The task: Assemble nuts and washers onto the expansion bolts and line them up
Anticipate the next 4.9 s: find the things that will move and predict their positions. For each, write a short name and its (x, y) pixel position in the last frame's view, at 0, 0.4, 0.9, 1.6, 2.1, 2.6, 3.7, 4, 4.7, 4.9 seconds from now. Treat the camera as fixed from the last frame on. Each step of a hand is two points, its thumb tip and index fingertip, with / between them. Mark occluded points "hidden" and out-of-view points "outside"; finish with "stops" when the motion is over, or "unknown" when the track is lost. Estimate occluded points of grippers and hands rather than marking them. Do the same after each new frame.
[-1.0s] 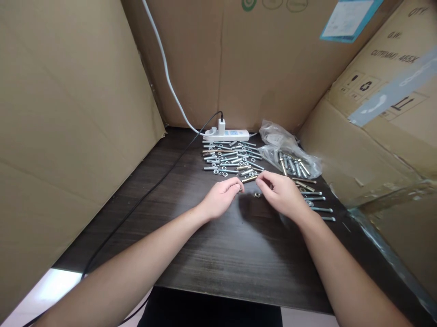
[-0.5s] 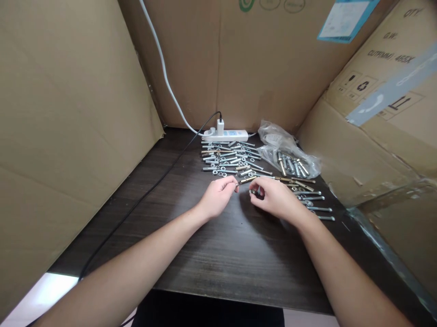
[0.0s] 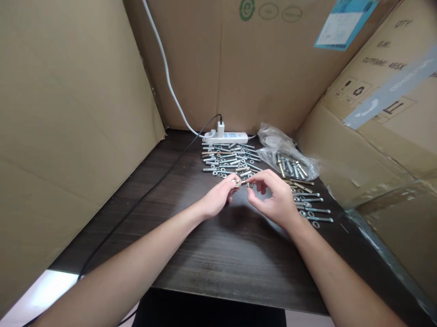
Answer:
gold expansion bolt: (236, 182) (243, 187) (238, 188) stops
small metal hex nut: (250, 185) (245, 188) (242, 187) (244, 189) (243, 190) (243, 191) (241, 188) stops
left hand: (239, 183)/(239, 189) (242, 191)/(247, 194) (241, 189)/(247, 191) (243, 192)/(244, 195) stops
right hand: (252, 191)/(249, 185) (249, 191)/(245, 185) (245, 191)/(242, 186) (245, 192)/(248, 195) (244, 189)/(251, 200) (246, 187)/(251, 202) (243, 194)/(244, 194) (243, 192)/(247, 198) stops

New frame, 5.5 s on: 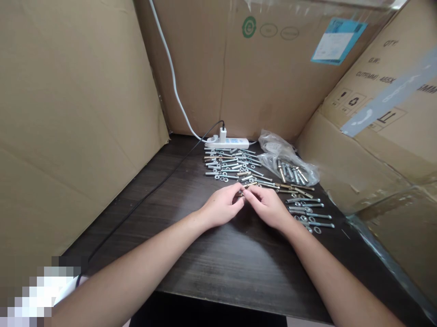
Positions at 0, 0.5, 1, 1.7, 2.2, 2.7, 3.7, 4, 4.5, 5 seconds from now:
gold expansion bolt: (242, 193) (246, 189) (248, 186) (287, 171) (292, 173) (294, 173) hidden hidden hidden hidden
left hand: (245, 198)/(245, 199) (242, 190)/(243, 192) (237, 183)/(233, 194) (242, 194)/(240, 202) (242, 199)/(240, 206) (240, 198)/(240, 206) (216, 177)/(220, 175) (210, 177)/(213, 172) (213, 177)/(216, 173) (215, 177)/(217, 175)
right hand: (244, 192)/(252, 205) (251, 185)/(258, 199) (261, 175)/(268, 193) (296, 164)/(300, 177) unknown

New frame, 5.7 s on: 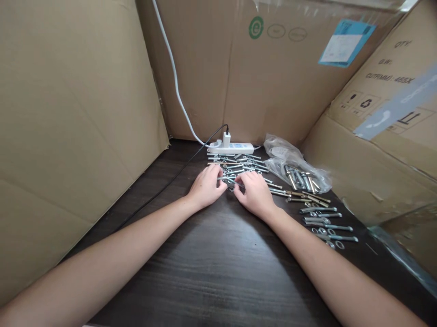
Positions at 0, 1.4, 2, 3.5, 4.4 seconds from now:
silver expansion bolt: (223, 179) (231, 187) (233, 188) (238, 180) (236, 179)
left hand: (220, 183)/(221, 180) (239, 192)/(238, 191) (234, 195)/(240, 187) (225, 181)/(223, 186) (230, 190)/(229, 189)
right hand: (237, 186)/(237, 185) (239, 182)/(235, 181) (230, 191)/(230, 184) (241, 179)/(238, 186) (238, 180)/(235, 187)

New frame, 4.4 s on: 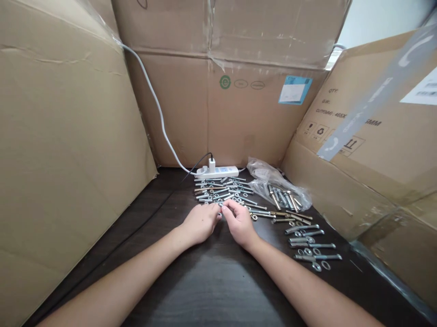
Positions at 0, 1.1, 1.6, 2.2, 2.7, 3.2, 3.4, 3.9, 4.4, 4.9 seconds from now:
silver expansion bolt: (222, 206) (224, 206) (224, 206) (222, 206) (223, 207) (220, 221) (222, 220) (221, 219) (223, 217) (219, 219)
left hand: (219, 217)/(218, 216) (213, 211)/(217, 212) (220, 215)/(219, 215) (216, 219)/(216, 213) (212, 206)/(213, 213) (212, 211)/(212, 219) (213, 212)/(212, 222) (213, 213)/(210, 221) (206, 219)/(207, 216) (209, 218)/(212, 216)
right hand: (223, 208)/(221, 215) (225, 206)/(224, 213) (225, 207)/(223, 214) (224, 207)/(222, 215) (223, 207)/(221, 216) (215, 221)/(217, 228) (215, 220)/(217, 226) (214, 219)/(215, 221) (216, 218)/(213, 219) (215, 222)/(211, 221)

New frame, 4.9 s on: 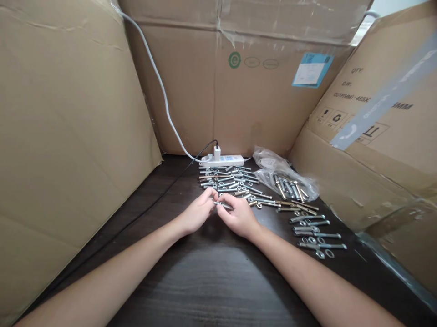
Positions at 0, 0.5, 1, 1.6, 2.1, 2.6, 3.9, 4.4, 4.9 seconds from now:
right hand: (219, 208)/(215, 207) (220, 206)/(216, 208) (220, 204)/(218, 209) (223, 199)/(223, 206) (223, 201)/(224, 210) (224, 200)/(224, 209) (223, 201)/(224, 211) (223, 199)/(223, 208) (222, 200)/(220, 208)

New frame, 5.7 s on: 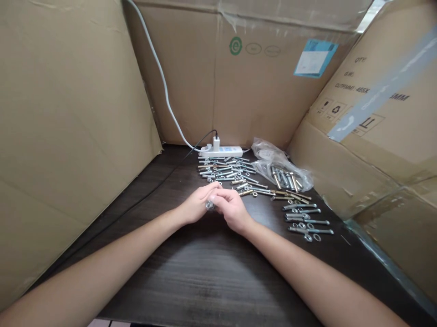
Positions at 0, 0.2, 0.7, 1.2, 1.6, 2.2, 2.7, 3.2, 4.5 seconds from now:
silver expansion bolt: (212, 203) (221, 188) (223, 196) (225, 196) (225, 195) (226, 197) (226, 196) (229, 198) (227, 201)
silver hex nut: (209, 205) (218, 188) (220, 193) (222, 197) (223, 196) (224, 198) (224, 197) (227, 199) (226, 203)
left hand: (221, 196)/(220, 201) (214, 192)/(216, 196) (222, 194)/(212, 207) (220, 198)/(223, 198) (222, 201)/(223, 200) stops
right hand: (210, 198)/(210, 211) (221, 185)/(221, 196) (225, 196)/(223, 203) (226, 195)/(225, 203) (226, 195)/(226, 202) (227, 195)/(228, 203) (227, 194)/(230, 203) (229, 191)/(231, 207) (226, 195)/(233, 210)

